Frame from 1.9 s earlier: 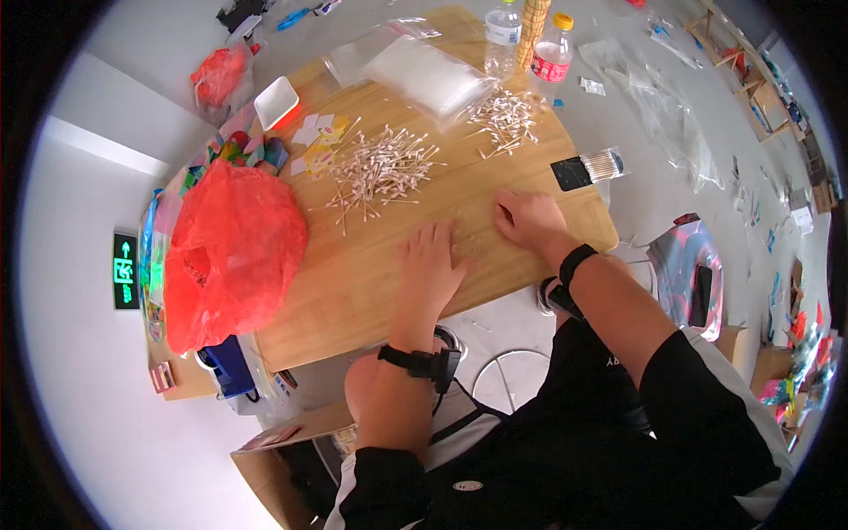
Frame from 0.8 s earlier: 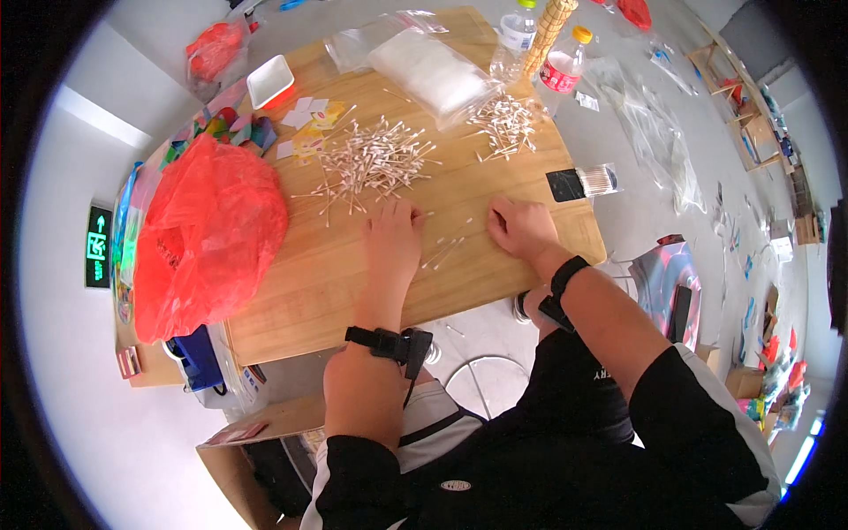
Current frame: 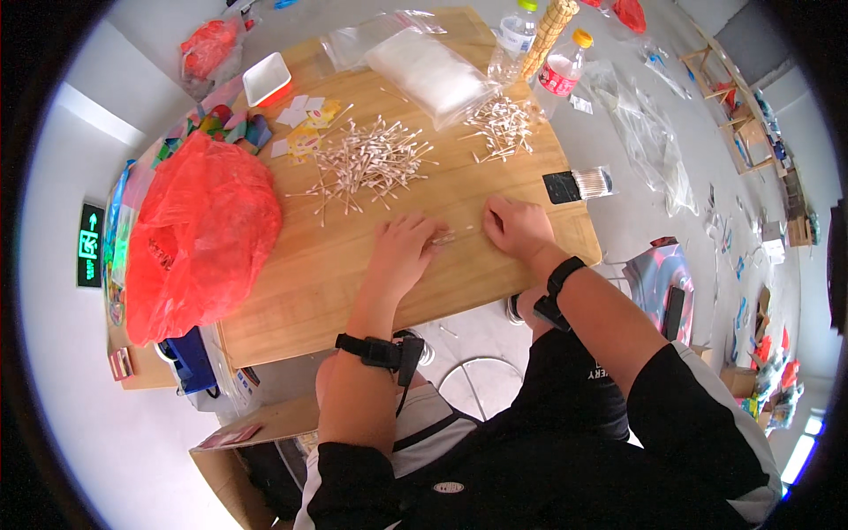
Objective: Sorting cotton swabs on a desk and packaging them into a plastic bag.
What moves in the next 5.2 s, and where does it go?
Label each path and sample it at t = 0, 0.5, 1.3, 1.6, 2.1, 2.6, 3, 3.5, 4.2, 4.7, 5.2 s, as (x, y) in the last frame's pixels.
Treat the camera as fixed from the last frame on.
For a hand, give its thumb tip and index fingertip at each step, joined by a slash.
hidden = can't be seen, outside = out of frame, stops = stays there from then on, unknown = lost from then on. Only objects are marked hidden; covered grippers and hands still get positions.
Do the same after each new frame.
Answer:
small bunch of cotton swabs: hidden hidden hidden hidden (373, 179) (344, 173) (442, 205) (442, 217) (440, 214) (430, 219) (440, 227)
left hand: (435, 251)/(439, 227) (407, 218)/(397, 197) (380, 189)/(384, 176) (380, 183)/(380, 176) (376, 195)/(382, 177) (347, 169)/(349, 164) (433, 200)/(438, 197) (431, 217)/(427, 213) (397, 251)/(395, 238) (410, 227)/(410, 215) (418, 233)/(415, 230)
right hand: (489, 215)/(494, 213) (488, 217)/(494, 215) (489, 220)/(493, 219) (489, 219)/(493, 217) (491, 220)/(494, 217) (488, 219)/(492, 218) (490, 218)/(494, 217) (493, 220)/(498, 219) (489, 225)/(489, 219) (455, 221)/(451, 203) (455, 223)/(456, 217)

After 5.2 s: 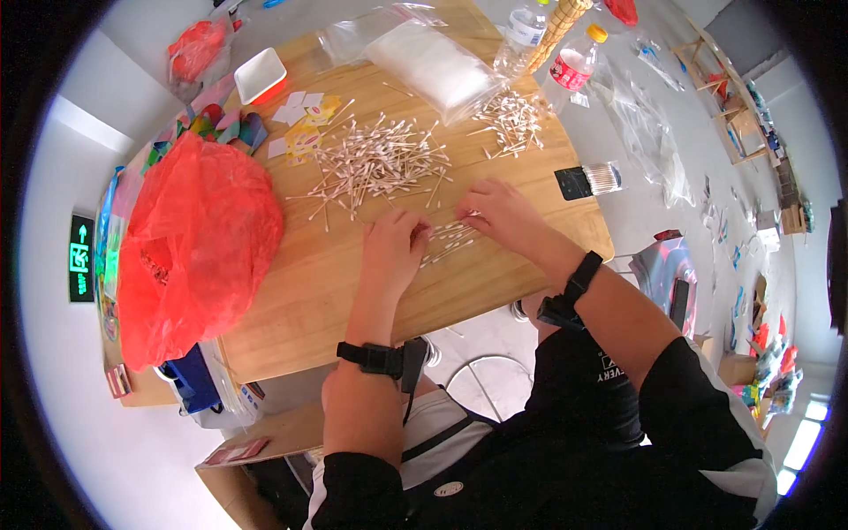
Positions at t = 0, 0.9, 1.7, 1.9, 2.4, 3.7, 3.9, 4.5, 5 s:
left hand: (428, 234)/(425, 230) (436, 220)/(433, 215) (425, 223)/(425, 220) (415, 224)/(422, 219) (432, 229)/(437, 204) (430, 246)/(438, 218) (447, 272)/(445, 218) (453, 258)/(448, 210) (432, 246)/(433, 232)
right hand: (466, 222)/(467, 215) (466, 218)/(466, 211) (489, 204)/(480, 188) (483, 206)/(468, 193) (470, 240)/(461, 205) (506, 210)/(477, 195) (520, 209)/(489, 193) (507, 213)/(473, 197) (523, 206)/(487, 195)

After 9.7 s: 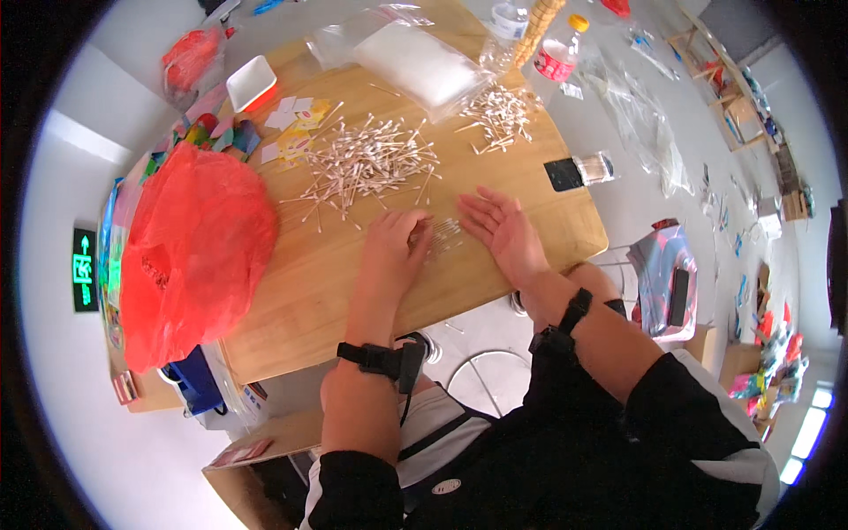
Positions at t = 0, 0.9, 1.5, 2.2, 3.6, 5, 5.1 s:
row of cotton swabs: (441, 236) (441, 236) (441, 236) (415, 253) (435, 248) stops
few cotton swabs: hidden (397, 194) (426, 205) hidden hidden hidden hidden
left hand: (431, 238)/(428, 219) (402, 200)/(401, 192) (423, 204)/(420, 204) (360, 224)/(372, 211) (396, 226)/(403, 196) (353, 243)/(376, 204) (370, 243)/(383, 207)
right hand: (512, 197)/(477, 189) (485, 217)/(460, 220) (487, 245)/(470, 253) (411, 264)/(407, 211) (443, 273)/(430, 211) (449, 231)/(448, 188) (476, 208)/(457, 183)

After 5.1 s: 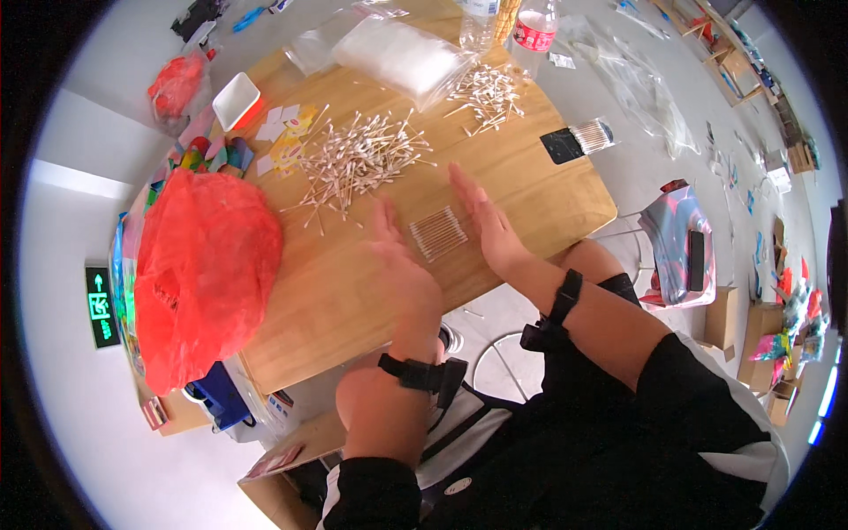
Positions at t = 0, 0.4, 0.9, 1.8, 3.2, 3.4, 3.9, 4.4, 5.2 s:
left hand: (372, 240)/(383, 202) (376, 242)/(381, 200) (363, 240)/(381, 198) (370, 237)/(390, 192) (373, 238)/(388, 194) (370, 237)/(381, 194) (478, 245)/(432, 199) (482, 243)/(433, 198) (475, 260)/(437, 211)

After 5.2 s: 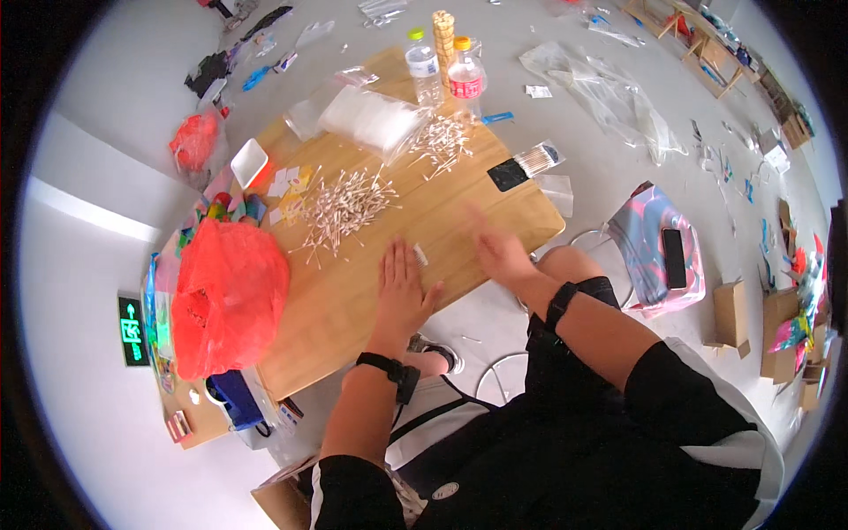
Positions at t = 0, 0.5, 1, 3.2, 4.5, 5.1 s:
row of cotton swabs: (408, 260) (456, 224) (504, 190) (532, 162) stops
small clear plastic bag of swabs: (538, 159) (525, 166) (523, 173) (525, 169) (536, 158) (536, 158)
pinch of cotton swabs: hidden hidden hidden hidden (340, 201) (402, 220)
right hand: (478, 241)/(469, 209) (551, 171)/(547, 169) (531, 158)/(520, 154) (539, 161)/(524, 150) (482, 186)/(472, 187) (459, 200)/(450, 199)

